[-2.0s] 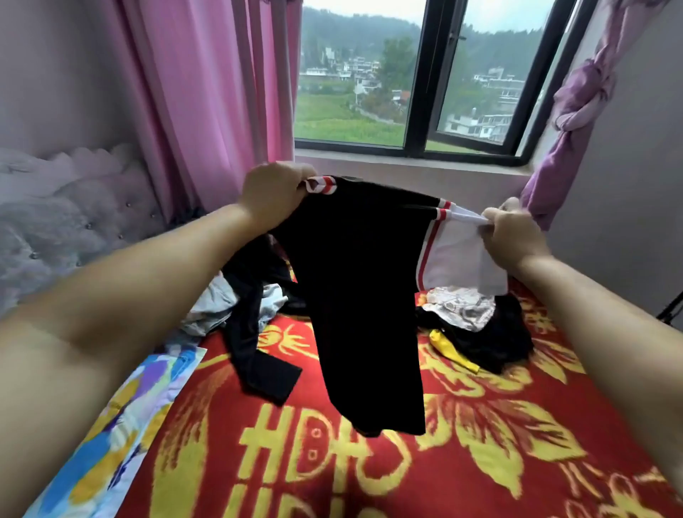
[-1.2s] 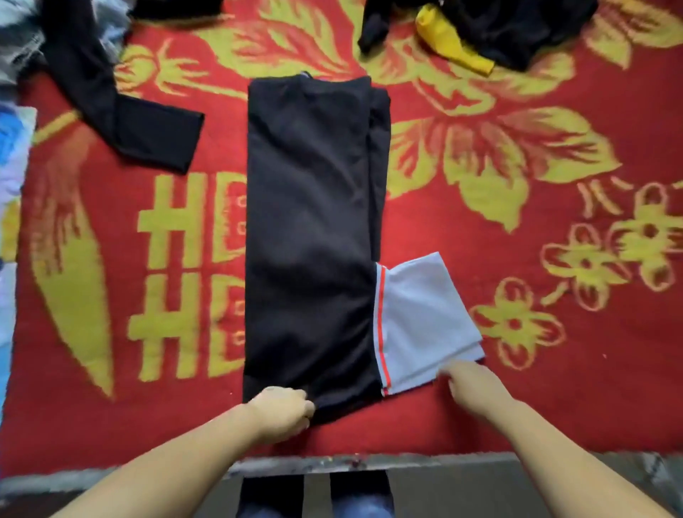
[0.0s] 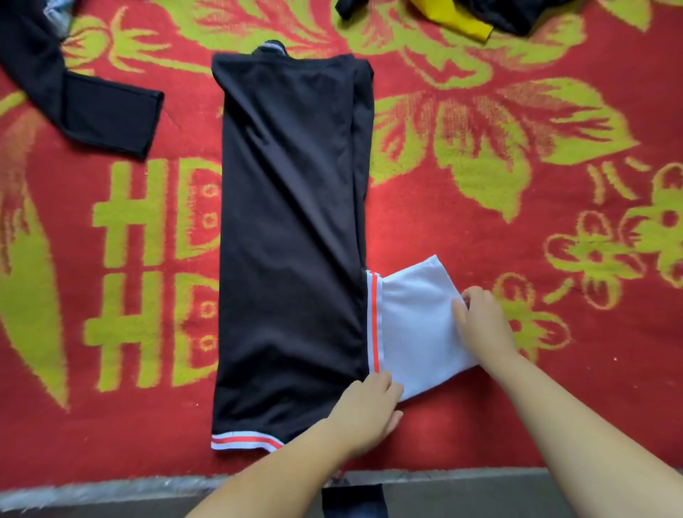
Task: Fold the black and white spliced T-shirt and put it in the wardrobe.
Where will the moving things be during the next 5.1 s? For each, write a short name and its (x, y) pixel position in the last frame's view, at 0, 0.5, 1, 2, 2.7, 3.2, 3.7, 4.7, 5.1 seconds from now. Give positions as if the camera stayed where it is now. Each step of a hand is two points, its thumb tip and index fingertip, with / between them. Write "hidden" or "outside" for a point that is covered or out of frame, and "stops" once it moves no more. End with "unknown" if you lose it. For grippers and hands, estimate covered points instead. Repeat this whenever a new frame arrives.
black and white T-shirt: (299, 251) (288, 242) (295, 241) (293, 205) (295, 189) (279, 256) (299, 238) (301, 259) (306, 252)
left hand: (397, 420)/(389, 402) (267, 343)/(280, 332) (212, 390)/(262, 379) (241, 257)/(245, 269) (250, 306)/(279, 256) (207, 317)/(228, 323) (273, 353)/(290, 298) (268, 226)/(265, 188) (268, 282)/(299, 252)
right hand: (456, 301)/(462, 304) (339, 306)/(337, 275) (382, 441)/(337, 390) (347, 246)/(358, 232) (334, 296)/(304, 253) (341, 309)/(323, 313) (337, 352)/(311, 294) (338, 240)/(336, 207) (334, 304)/(318, 248)

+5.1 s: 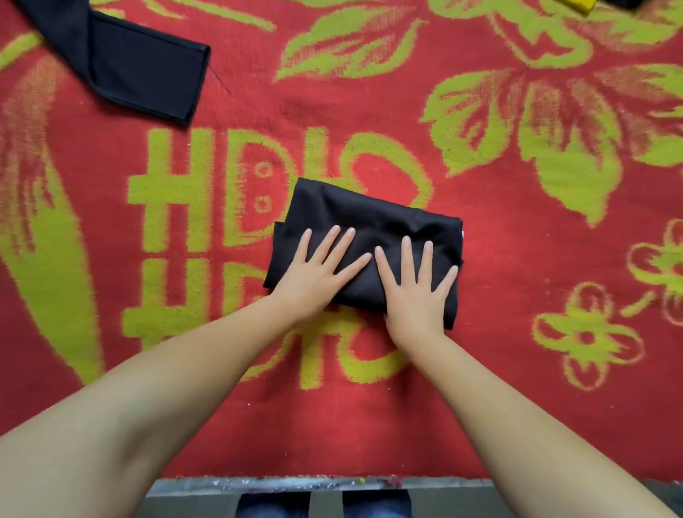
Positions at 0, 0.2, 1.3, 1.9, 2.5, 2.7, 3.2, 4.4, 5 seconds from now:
black and white T-shirt: (368, 248) (370, 229) hidden hidden hidden outside outside outside outside
left hand: (322, 278)/(364, 249) (325, 261)/(365, 226) unknown
right hand: (392, 304)/(384, 245) (406, 275)/(386, 223) unknown

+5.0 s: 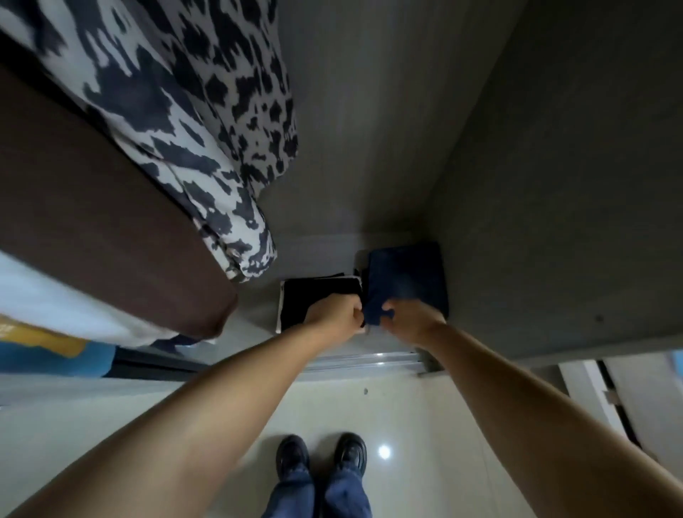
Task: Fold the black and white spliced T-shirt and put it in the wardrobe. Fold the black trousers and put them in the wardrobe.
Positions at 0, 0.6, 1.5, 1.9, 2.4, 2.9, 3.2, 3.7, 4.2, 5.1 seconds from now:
left hand: (358, 311)/(361, 309) (588, 419)/(581, 424) outside outside outside outside outside outside outside outside
right hand: (379, 315)/(381, 310) (628, 461)/(635, 440) outside outside outside outside outside outside outside unknown

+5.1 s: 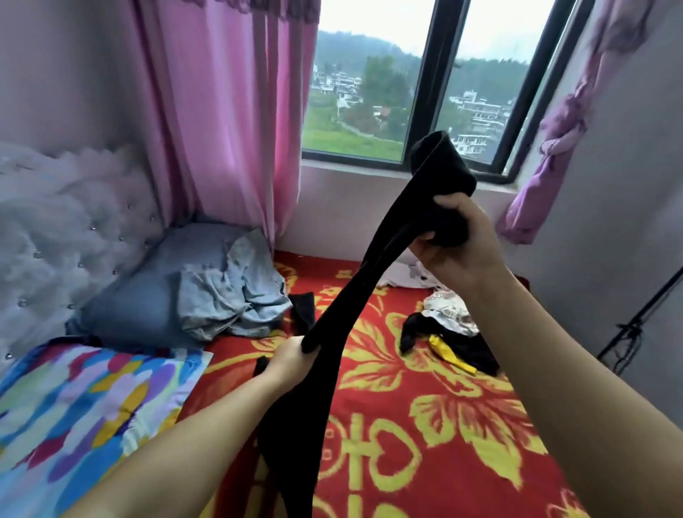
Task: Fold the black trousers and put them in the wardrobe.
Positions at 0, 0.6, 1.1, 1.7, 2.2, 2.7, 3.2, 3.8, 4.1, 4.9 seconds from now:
black trousers: (331, 336) (313, 374) (353, 309) (321, 361) (365, 407) (274, 384) (144, 416) (182, 266) (344, 478) (356, 511)
left hand: (322, 341)/(311, 359) (350, 257)/(356, 263) (289, 325)/(284, 330) (343, 283)/(353, 258) (292, 268)/(316, 308) (265, 293)/(276, 284) (80, 308)/(85, 297) (225, 179)/(264, 163) outside outside
right hand: (430, 202)/(422, 197) (371, 280)/(361, 277) (464, 203)/(450, 204) (367, 253)/(362, 262) (363, 308)/(339, 296) (341, 349)/(330, 279) (209, 364)/(212, 364) (282, 182)/(280, 168) (461, 456)/(434, 452) (467, 515)/(466, 503)

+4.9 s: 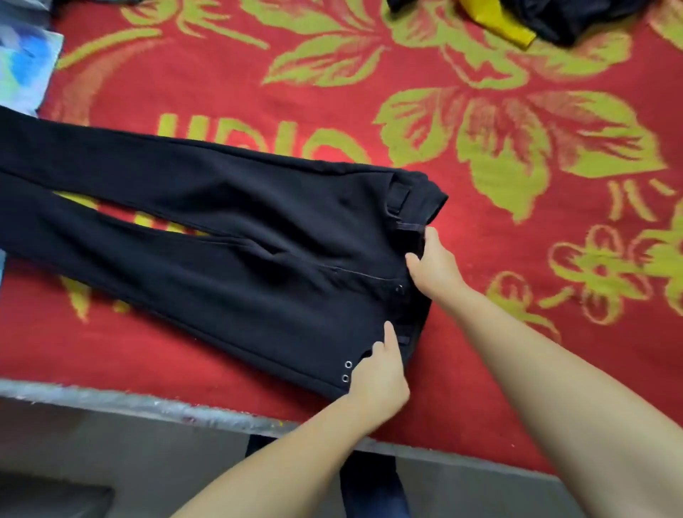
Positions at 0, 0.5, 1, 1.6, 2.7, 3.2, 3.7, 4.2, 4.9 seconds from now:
black trousers: (240, 246) (326, 266) (260, 264) (220, 277) (348, 309) (337, 317) (337, 314) (336, 316) (230, 305)
left hand: (394, 370)/(384, 315) (333, 319)/(348, 305) (131, 175)/(151, 151) (60, 256)/(93, 242) (379, 277)/(373, 271) (362, 377)/(385, 357) (423, 334)/(424, 292) (479, 307)/(471, 297) (295, 289)/(267, 260)
right hand: (413, 254)/(421, 240) (480, 267)/(487, 231) (320, 183)/(316, 156) (307, 269)/(292, 253) (499, 208)/(487, 198) (549, 398)/(531, 365) (540, 319)/(587, 297) (543, 313)/(555, 284) (372, 338)/(375, 297)

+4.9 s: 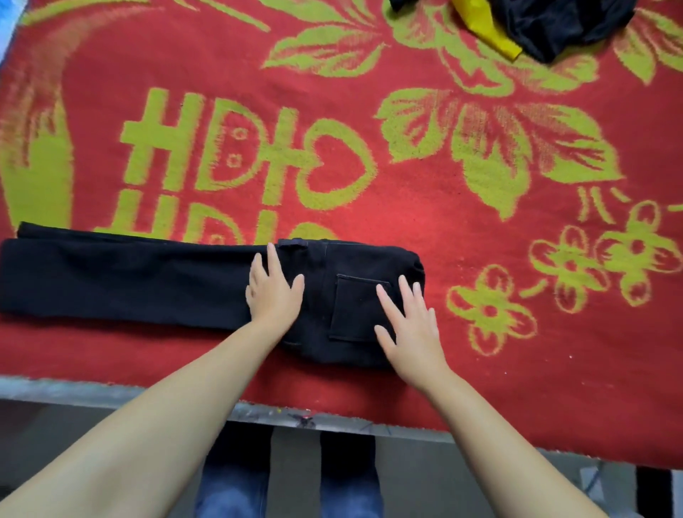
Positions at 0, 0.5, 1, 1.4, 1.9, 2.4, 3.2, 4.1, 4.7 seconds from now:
black trousers: (235, 288) (239, 292) (136, 278) (158, 285) (62, 263) (25, 258) (43, 256) outside hidden
left hand: (298, 274)/(269, 244) (310, 284)/(308, 275) (143, 233)/(184, 244) (167, 276)/(128, 249) (52, 226)/(105, 238) outside (127, 296)/(55, 275) outside unknown
right hand: (377, 324)/(381, 284) (392, 306)/(398, 296) (148, 275)/(192, 229) (251, 281)/(283, 264) (36, 242)/(86, 225) (16, 290)/(5, 273) (153, 259)/(84, 258) outside unknown

